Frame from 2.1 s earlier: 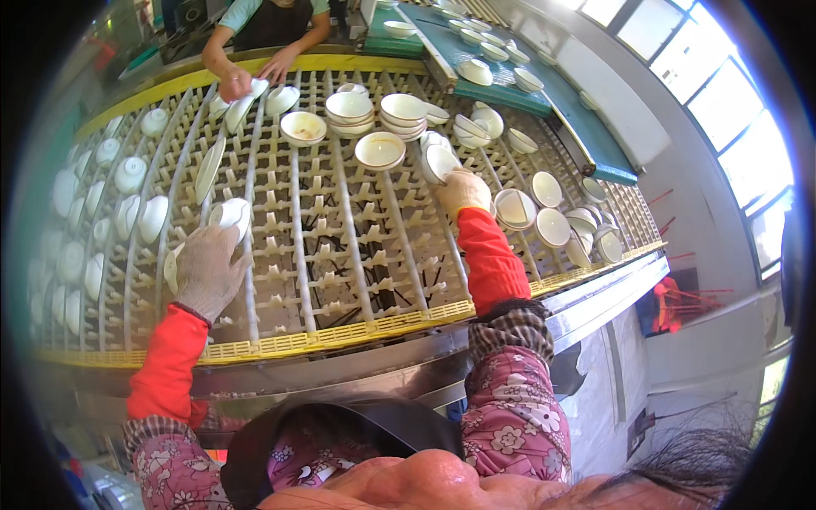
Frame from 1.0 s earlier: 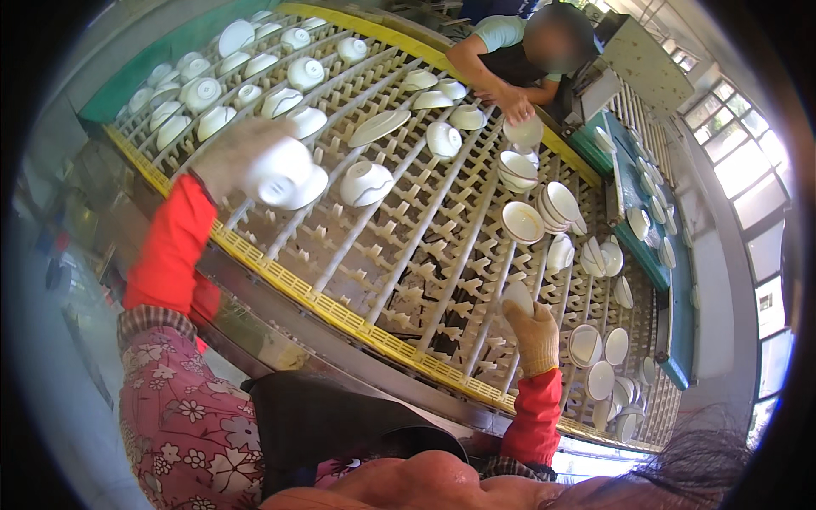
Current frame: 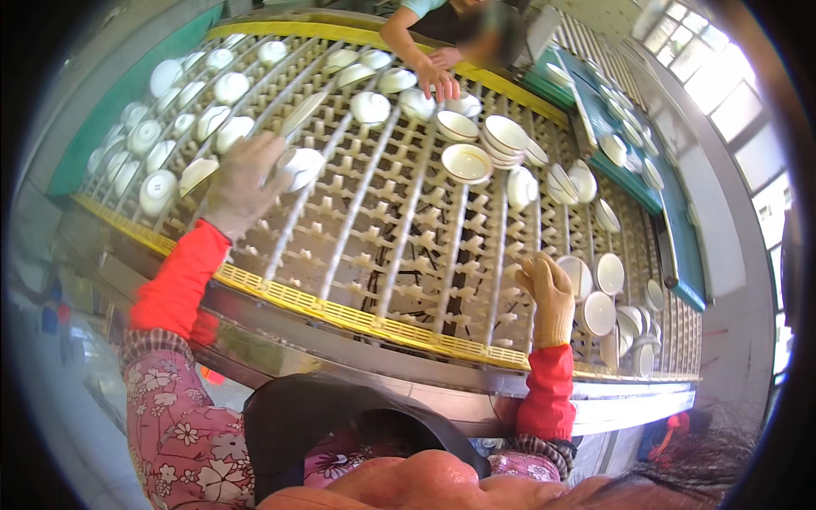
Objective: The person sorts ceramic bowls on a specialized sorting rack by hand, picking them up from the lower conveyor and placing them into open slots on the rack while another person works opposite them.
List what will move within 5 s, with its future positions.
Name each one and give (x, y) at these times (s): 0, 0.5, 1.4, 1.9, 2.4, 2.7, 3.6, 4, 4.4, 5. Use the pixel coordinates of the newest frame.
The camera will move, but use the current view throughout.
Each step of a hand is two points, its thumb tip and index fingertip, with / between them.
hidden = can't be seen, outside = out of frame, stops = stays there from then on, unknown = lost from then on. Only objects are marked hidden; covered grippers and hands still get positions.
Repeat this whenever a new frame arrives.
white ceramic bowl: (301, 168) (301, 168) (332, 172) (296, 161) stops
white ceramic bowl: (467, 163) (466, 155) (372, 251) (395, 239) (327, 259) stops
white ceramic bowl: (573, 277) (573, 277) (573, 277) (564, 275) (434, 167) (366, 132) (354, 126) (322, 161) stops
white ceramic bowl: hidden hidden hidden hidden (572, 279) (569, 269) (435, 197) (435, 197) (427, 184) (424, 189)
white ceramic bowl: (598, 314) (598, 314) (598, 314) (598, 314) (598, 314) (598, 314) (591, 309) (585, 309) (577, 307) (461, 251)
left hand: (286, 191)/(279, 162) (495, 169)/(486, 157) (326, 172)/(318, 166) (393, 270)/(384, 265) (362, 190)/(358, 177) (351, 188)/(340, 173) (355, 140)/(348, 124) (372, 214)/(365, 190) (432, 221)/(421, 208) (454, 225)/(453, 208)
right hand: (536, 276)/(529, 268) (505, 282)/(504, 273) (551, 288)/(560, 271) (565, 282)/(575, 269) (475, 217)/(480, 200) (542, 294)/(557, 280) (580, 320)/(600, 304) (559, 331)/(567, 329) (581, 304)/(564, 310) (607, 285)/(614, 277)

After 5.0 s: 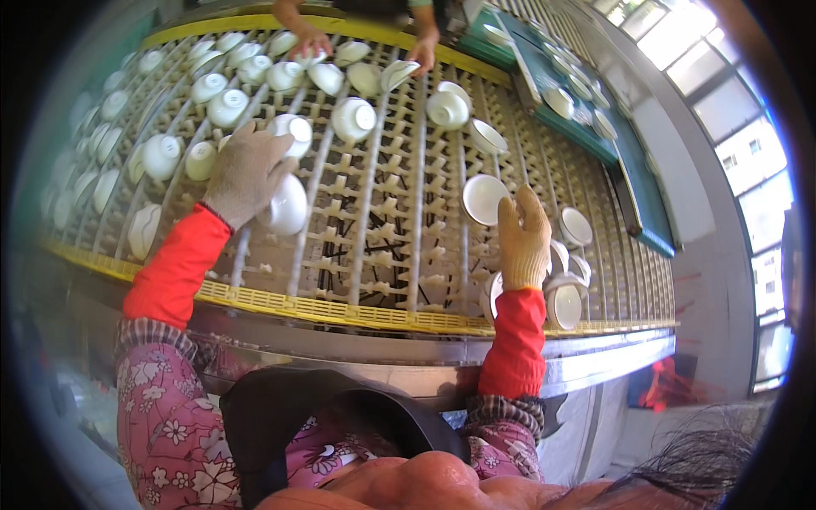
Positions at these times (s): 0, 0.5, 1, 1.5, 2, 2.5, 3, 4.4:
white ceramic bowl: (486, 199) (482, 196) (363, 234) (204, 245) (195, 237) stops
white ceramic bowl: hidden hidden (529, 242) (348, 169) (345, 160) stops
white ceramic bowl: (495, 297) (495, 297) (495, 297) (495, 297) (495, 297) (475, 274) (319, 241) (319, 241)
white ceramic bowl: hidden hidden hidden (560, 303) (560, 303) (547, 294) (510, 290) (472, 280)
white ceramic bowl: hidden hidden hidden (548, 260) (538, 248) (532, 245) (521, 247) (395, 173)
left hand: (285, 181)/(281, 164) (453, 227)/(455, 213) (373, 223)/(378, 223) (222, 203)/(206, 198) (396, 298)/(404, 267) (464, 301)/(448, 295) (307, 218)/(292, 208) (460, 315)/(454, 302)
right hand: (503, 219)/(514, 209) (502, 246)/(516, 249) (546, 256)/(543, 228) (434, 200)/(425, 179) (546, 255)/(552, 267) (548, 287)/(547, 282) (542, 258)/(532, 234) (509, 214)/(516, 193)

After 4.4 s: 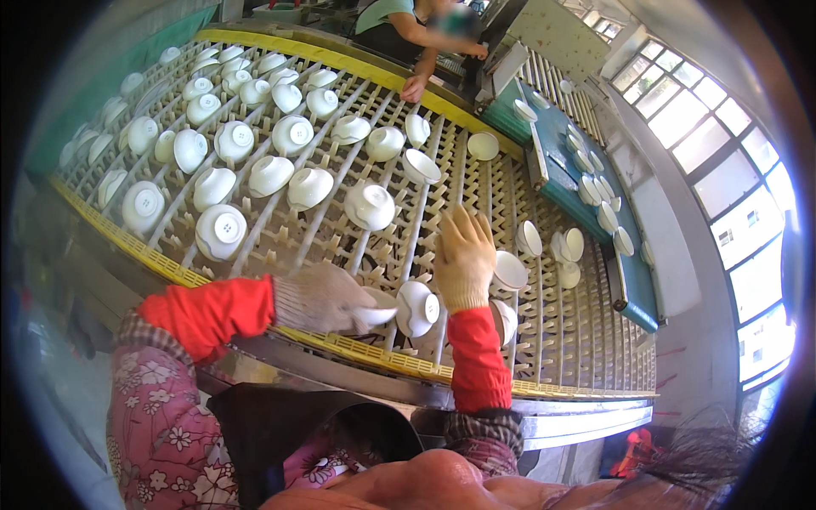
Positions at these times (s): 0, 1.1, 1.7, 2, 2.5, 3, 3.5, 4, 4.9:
white ceramic bowl: (376, 310) (281, 235) (297, 246) stops
white ceramic bowl: (369, 205) (360, 196) (360, 196) (360, 196) (362, 193) (354, 214) (406, 240) stops
white ceramic bowl: (417, 309) (417, 309) (417, 309) (417, 309) (417, 309) (417, 309) (433, 313) (418, 296) (398, 298)
white ceramic bowl: (507, 270) (394, 243) (410, 247) stops
white ceramic bowl: hidden hidden (518, 280) (458, 253) stops
white ceramic bowl: hidden hidden hidden hidden hidden hidden (599, 297) (599, 297) (570, 282)
left hand: (359, 345)/(359, 333) (315, 297)/(313, 279) (325, 298)/(318, 285) (326, 293)/(315, 283) (346, 223)/(338, 195) (328, 259)/(322, 215) (416, 360)/(424, 334) (404, 326)/(399, 316) (390, 321)/(381, 316)
right hand: (437, 252)/(445, 229) (463, 260)/(458, 255) (482, 290)/(510, 267) (485, 294)/(491, 279) (476, 333)/(477, 330) (476, 334)/(472, 330) (480, 319)/(474, 318) (467, 319)/(464, 318) (565, 293)/(560, 293)

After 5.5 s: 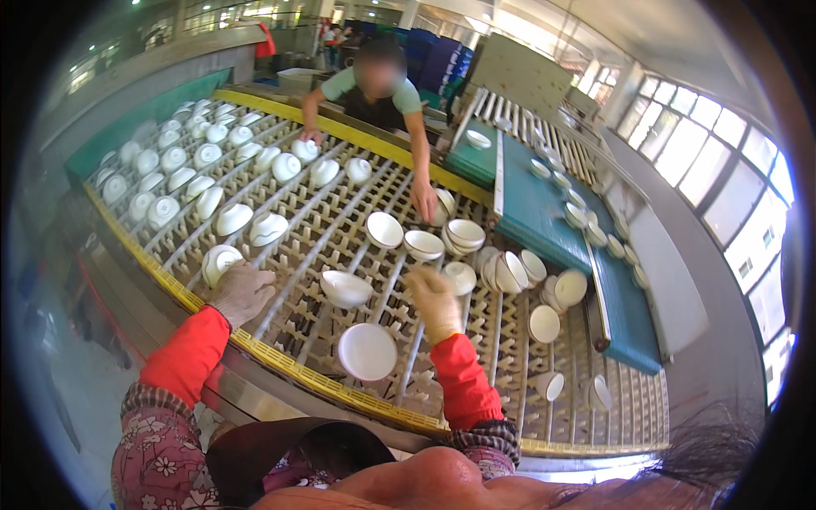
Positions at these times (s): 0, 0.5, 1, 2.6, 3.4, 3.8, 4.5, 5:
white ceramic bowl: (367, 351) (367, 351) (367, 351) (240, 283) (236, 272) stops
white ceramic bowl: (345, 288) (330, 289) (325, 291) hidden (202, 248) (199, 253) (193, 264) (193, 264)
white bowl with food residue: hidden (517, 271) (499, 269) (407, 374) stops
white ceramic bowl: hidden hidden hidden (384, 325) (270, 286) stops
white ceramic bowl: hidden hidden hidden hidden (363, 208) (312, 214) stops
white ceramic bowl: (384, 229) (384, 229) (384, 229) (384, 229) (384, 229) (387, 281) (334, 263) (334, 263)
white ceramic bowl: hidden hidden hidden hidden (379, 296) (379, 296) (434, 294) (374, 291)
left hand: (273, 303)/(265, 302) (313, 320)/(309, 296) (344, 332)/(329, 326) (256, 258)/(258, 259) (225, 270)/(212, 265) (235, 279)/(225, 272) (249, 296)/(246, 278) (334, 324)/(336, 300)
right hand: (418, 294)/(418, 289) (515, 290)/(518, 287) (502, 288)/(505, 281) (414, 324)/(399, 310) (400, 238)/(400, 207) (381, 319)/(393, 295) (422, 321)/(434, 316) (448, 301)/(449, 302)

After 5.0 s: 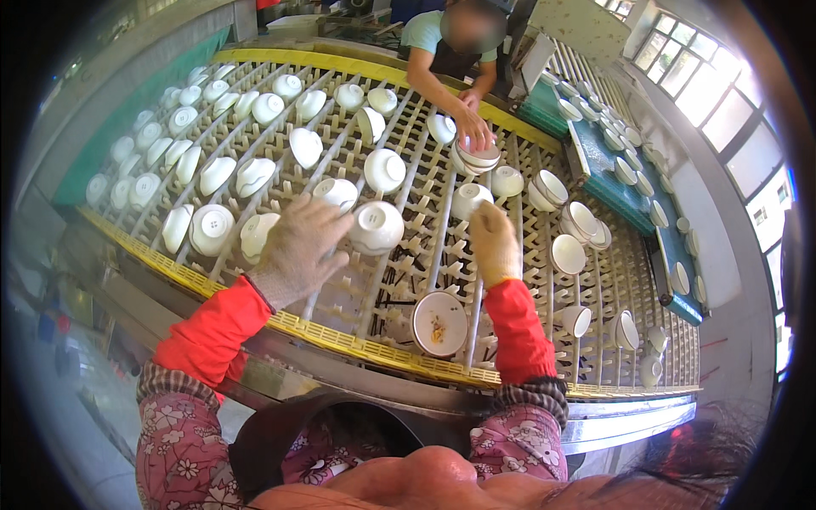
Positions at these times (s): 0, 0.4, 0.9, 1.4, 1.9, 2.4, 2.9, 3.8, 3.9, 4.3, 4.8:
white bowl with food residue: (439, 324) (441, 323) (353, 276) (285, 272) (282, 260) stops
white ceramic bowl: (567, 254) (568, 248) (558, 248) (401, 252) (356, 243) hidden hidden (323, 282) stops
white ceramic bowl: (625, 330) (625, 330) (625, 330) (625, 330) (625, 330) (627, 328) (617, 314) (505, 219) (478, 204) (426, 234) (426, 234)
white ceramic bowl: hidden hidden hidden hidden hidden hidden hidden (618, 317) (618, 317) (605, 304) (550, 279)
left hand: (341, 266)/(342, 239) (409, 338)/(417, 314) (349, 284)/(348, 266) (299, 240)/(285, 235) (350, 276)/(343, 236) (343, 247)/(337, 198) (318, 279)/(322, 259) (400, 316)/(395, 290) (404, 316)/(399, 286) (466, 344)/(478, 321) (460, 304)/(452, 300)
right hand: (474, 231)/(475, 232) (539, 277)/(549, 278) (531, 264)/(537, 270) (416, 250)/(393, 244) (536, 290)/(552, 278) (590, 316)/(598, 319) (587, 321)/(590, 331) (519, 215)/(477, 204) (457, 228)/(438, 229) (577, 315)/(589, 309) (549, 279)/(528, 277)

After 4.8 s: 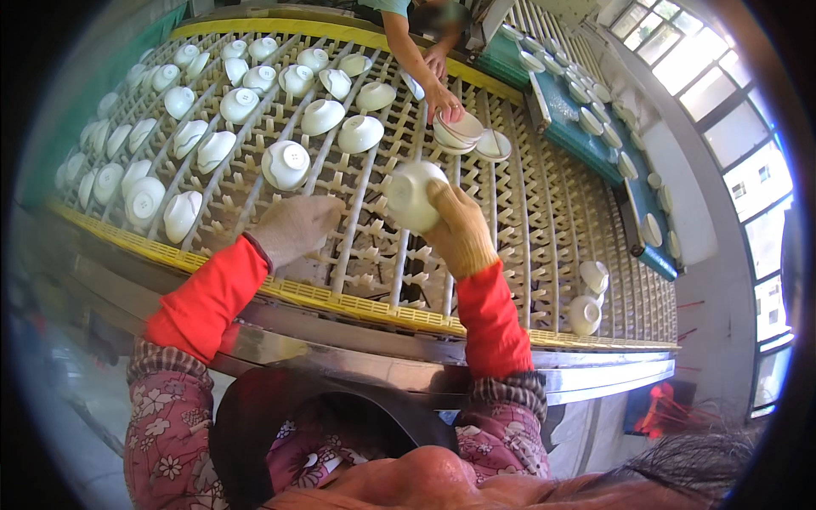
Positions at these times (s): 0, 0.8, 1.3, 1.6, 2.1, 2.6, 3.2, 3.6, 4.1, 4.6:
white ceramic bowl: (416, 195) (319, 207) (310, 205) (307, 204) (310, 201) (311, 204) (309, 195) (292, 198) stops
white ceramic bowl: (594, 275) (594, 275) (585, 267) (582, 257) (590, 242) (480, 190) (368, 206) (366, 200) stops
white ceramic bowl: (584, 315) (584, 315) (584, 315) (584, 315) (584, 315) (584, 315) (573, 296) (567, 287) (561, 284) (418, 261)
left hand: (329, 233)/(326, 230) (275, 192)/(270, 177) (300, 219)/(293, 184) (305, 220)/(294, 186) (299, 209)/(293, 186) (318, 219)/(302, 202) (320, 217)/(300, 196) (355, 226)/(349, 208) (378, 234)/(360, 199) (381, 231)/(358, 198)
right hand: (431, 201)/(414, 203) (588, 301)/(592, 318) (593, 267)/(595, 285) (581, 257)/(584, 259) (556, 242)/(561, 248) (494, 188)/(478, 183) (572, 253)/(583, 256) (565, 263)/(567, 272) (559, 269)/(559, 255) (521, 263)/(513, 265)

